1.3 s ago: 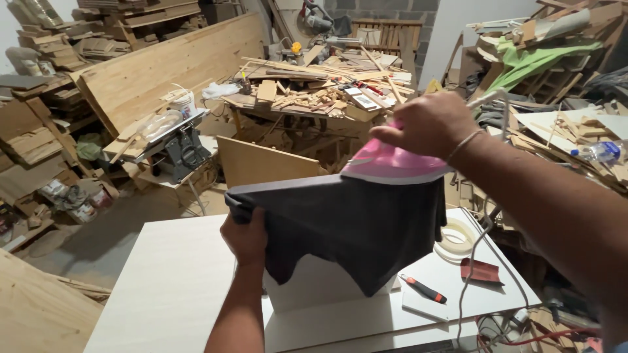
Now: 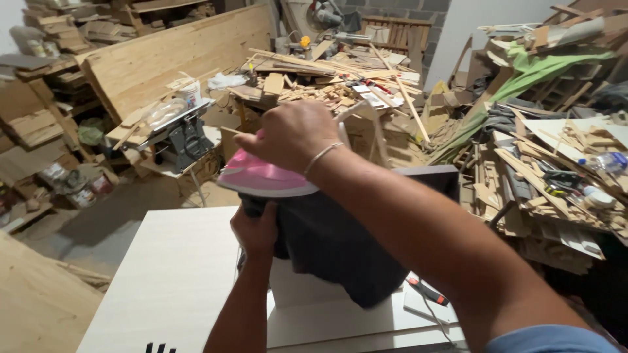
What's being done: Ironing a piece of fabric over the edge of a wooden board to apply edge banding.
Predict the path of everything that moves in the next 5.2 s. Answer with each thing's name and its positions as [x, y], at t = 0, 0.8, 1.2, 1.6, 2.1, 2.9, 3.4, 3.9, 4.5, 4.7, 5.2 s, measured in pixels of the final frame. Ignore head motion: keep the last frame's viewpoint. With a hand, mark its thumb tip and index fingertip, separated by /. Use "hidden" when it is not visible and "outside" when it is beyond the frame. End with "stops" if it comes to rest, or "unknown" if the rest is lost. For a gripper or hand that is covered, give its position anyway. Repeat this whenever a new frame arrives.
pink clothes iron: [272, 169] [412, 163] [509, 187] [464, 260] [428, 252] [454, 281] stops
dark grey cloth: [339, 235] [339, 221] [324, 221] [311, 232] [309, 228] [301, 230] [320, 224] [361, 221] [346, 212] [340, 212] [312, 211]
white laminated board: [319, 284] [326, 282] [322, 287] [321, 292] [327, 270] [332, 280] [346, 272] [350, 272] [311, 262] [308, 264] [320, 261]
left hand: [274, 204]/[263, 208] [262, 207]/[258, 204] [244, 211]/[242, 210] [227, 206]/[217, 228] [231, 205]/[228, 209] [219, 216]/[221, 230] [238, 213]/[240, 235] [259, 235]/[260, 231] [263, 259]/[248, 232] [241, 249]/[236, 233] [207, 237]/[201, 230]
right hand: [240, 144]/[276, 149] [391, 128]/[421, 135] [516, 146]/[508, 171] [460, 240]/[464, 253] [436, 257]/[441, 254] [465, 293]/[480, 279] [415, 276]/[415, 266] [345, 214]/[351, 175] [327, 211]/[331, 174] [329, 211]/[331, 175] [349, 209]/[330, 189]

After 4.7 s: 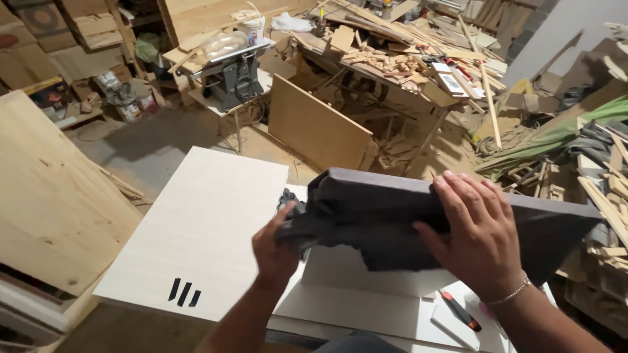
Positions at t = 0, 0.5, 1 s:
dark grey cloth: [427, 224] [403, 219] [427, 212]
white laminated board: [378, 276] [392, 276] [396, 274]
left hand: [293, 225]/[292, 206] [275, 214]/[271, 206] [346, 124]/[341, 88]
right hand: [417, 221]/[437, 180] [442, 224]/[429, 197] [446, 220]/[439, 193]

